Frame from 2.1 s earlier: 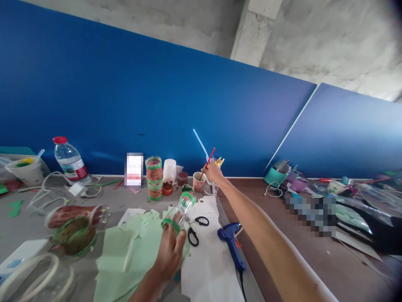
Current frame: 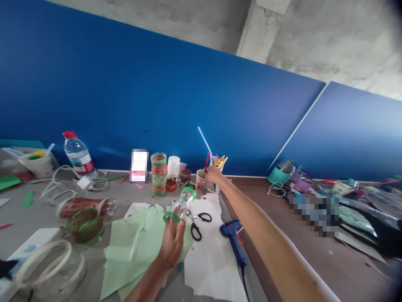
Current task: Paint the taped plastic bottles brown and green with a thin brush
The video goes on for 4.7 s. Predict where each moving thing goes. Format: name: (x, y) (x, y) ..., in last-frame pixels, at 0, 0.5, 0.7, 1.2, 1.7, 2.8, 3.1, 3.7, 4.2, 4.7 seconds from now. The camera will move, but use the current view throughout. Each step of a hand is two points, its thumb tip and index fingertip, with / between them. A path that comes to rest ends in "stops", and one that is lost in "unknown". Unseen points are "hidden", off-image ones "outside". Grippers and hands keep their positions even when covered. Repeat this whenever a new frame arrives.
clear plastic bottle with green tape bands: (180, 206) (178, 206) (179, 206) (178, 206) (179, 205) (178, 205) (178, 205) (183, 204) (186, 205) (190, 206)
thin red paintbrush: (206, 164) (220, 157) (220, 157) (227, 154) (193, 162) (185, 167) (200, 163) (229, 197) (231, 207) (229, 210)
left hand: (183, 218)/(183, 206) (180, 215)/(181, 205) (180, 215)/(181, 205) (179, 215)/(181, 205) (181, 216)/(182, 206) (180, 216)/(183, 207) (179, 214)/(180, 206) (166, 211)/(180, 205) (166, 211)/(184, 206) (169, 214)/(188, 206)
right hand: (203, 170)/(204, 172) (214, 158)/(213, 164) (213, 162)/(212, 167) (216, 157)/(213, 162) (186, 165)/(183, 167) (179, 173)/(176, 175) (190, 166)/(189, 167) (224, 197)/(223, 197) (222, 207)/(220, 208) (219, 210)/(217, 212)

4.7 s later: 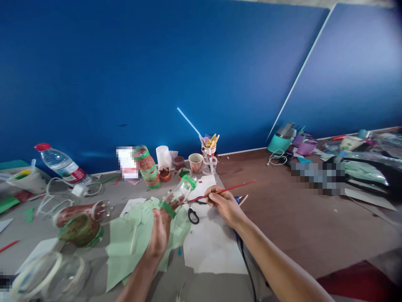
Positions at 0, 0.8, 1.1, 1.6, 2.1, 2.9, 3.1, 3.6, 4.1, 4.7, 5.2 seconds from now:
thin red paintbrush: (219, 192) (231, 184) (226, 187) (221, 193) (229, 187) (229, 189) (221, 204) (227, 193) (222, 202) (224, 195) (221, 203)
left hand: (154, 209)/(177, 195) (155, 207)/(177, 195) (154, 207)/(174, 193) (155, 206)/(177, 196) (151, 202)/(176, 195) (150, 199)/(174, 194) (148, 198)/(170, 191) (149, 198)/(175, 194) (147, 198)/(170, 192) (147, 198)/(172, 193) (144, 198)/(170, 190)
right hand: (208, 194)/(207, 196) (220, 183)/(219, 183) (219, 186)/(217, 187) (210, 196)/(209, 198) (218, 186)/(216, 187) (216, 189)/(213, 192) (207, 203)/(203, 207) (213, 191)/(211, 194) (208, 204)/(205, 208) (211, 196)/(207, 198) (207, 203)/(203, 207)

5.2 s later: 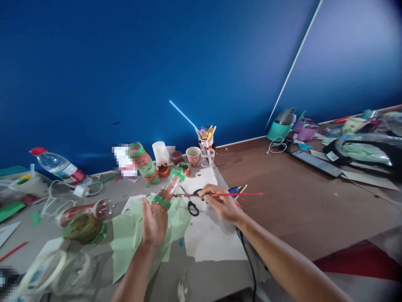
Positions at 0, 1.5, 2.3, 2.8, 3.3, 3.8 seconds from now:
thin red paintbrush: (218, 195) (216, 194) (225, 181) (225, 181) (227, 180) (218, 186)
right hand: (204, 196)/(200, 200) (204, 197)/(201, 199) (212, 181)/(211, 183) (213, 180)/(211, 182) (214, 180)/(212, 181) (209, 186)/(207, 188)

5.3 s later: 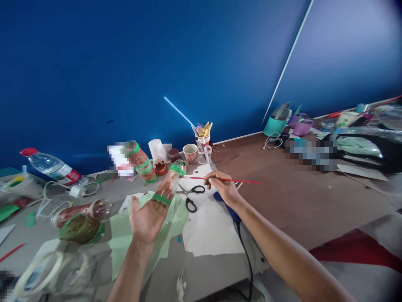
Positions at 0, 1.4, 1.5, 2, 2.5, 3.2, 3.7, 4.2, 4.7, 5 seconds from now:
thin red paintbrush: (220, 180) (222, 180) (221, 179) (220, 181) (219, 181) (216, 185) (208, 195) (211, 189) (212, 185) (213, 185)
left hand: (133, 194)/(163, 183) (137, 193)/(162, 186) (138, 193)/(163, 187) (141, 193)/(168, 184) (130, 194)/(158, 180) (129, 197)/(155, 183) (130, 199)/(156, 185) (129, 199)/(155, 186) (132, 199)/(159, 190) (133, 199)/(157, 187)
right hand: (209, 179)/(205, 182) (208, 180)/(203, 181) (209, 179)/(205, 180) (209, 179)/(203, 180) (207, 181)/(203, 182) (204, 188)/(198, 189) (199, 197)/(192, 199) (203, 191)/(198, 191) (205, 186)/(200, 185) (205, 185)/(200, 183)

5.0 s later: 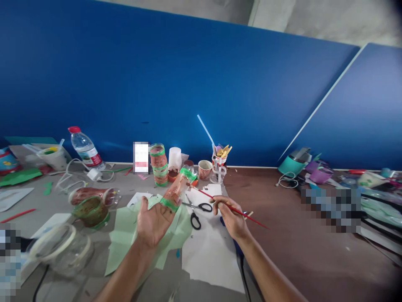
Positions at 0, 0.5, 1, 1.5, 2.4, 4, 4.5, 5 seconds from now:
clear plastic bottle with green tape bands: (178, 189) (179, 188) (181, 190) (180, 190) (183, 192) (205, 207) (203, 205) (198, 197)
thin red paintbrush: (227, 206) (224, 209) (226, 203) (229, 203) (232, 202) (244, 208) (242, 205) hidden
left hand: (146, 195)/(169, 191) (147, 196)/(168, 191) (147, 194)/(171, 191) (147, 194)/(170, 192) (149, 193)/(174, 195) (166, 197)/(200, 203) (169, 206)/(184, 194) (168, 207)/(186, 196)
right hand: (219, 203)/(214, 200) (217, 208)/(212, 208) (220, 200)/(216, 201) (220, 200)/(215, 202) (220, 199)/(216, 202) (231, 196)/(225, 184) (229, 192)/(224, 184) unknown

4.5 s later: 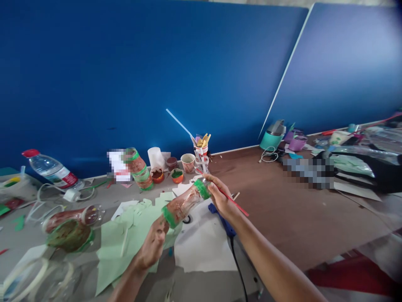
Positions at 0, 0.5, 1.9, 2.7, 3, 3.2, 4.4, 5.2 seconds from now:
clear plastic bottle with green tape bands: (186, 201) (178, 196) (155, 190) (156, 191) (156, 192) (156, 191) (154, 191) hidden
thin red paintbrush: (223, 192) hidden (192, 166) (187, 161) (188, 161) (185, 162) (206, 158) (198, 185)
left hand: (151, 211)/(166, 195) (147, 214)/(166, 198) (129, 203)/(148, 192) (132, 205)/(147, 194) (131, 205)/(149, 195) (132, 207)/(150, 195) (129, 205)/(143, 191) unknown

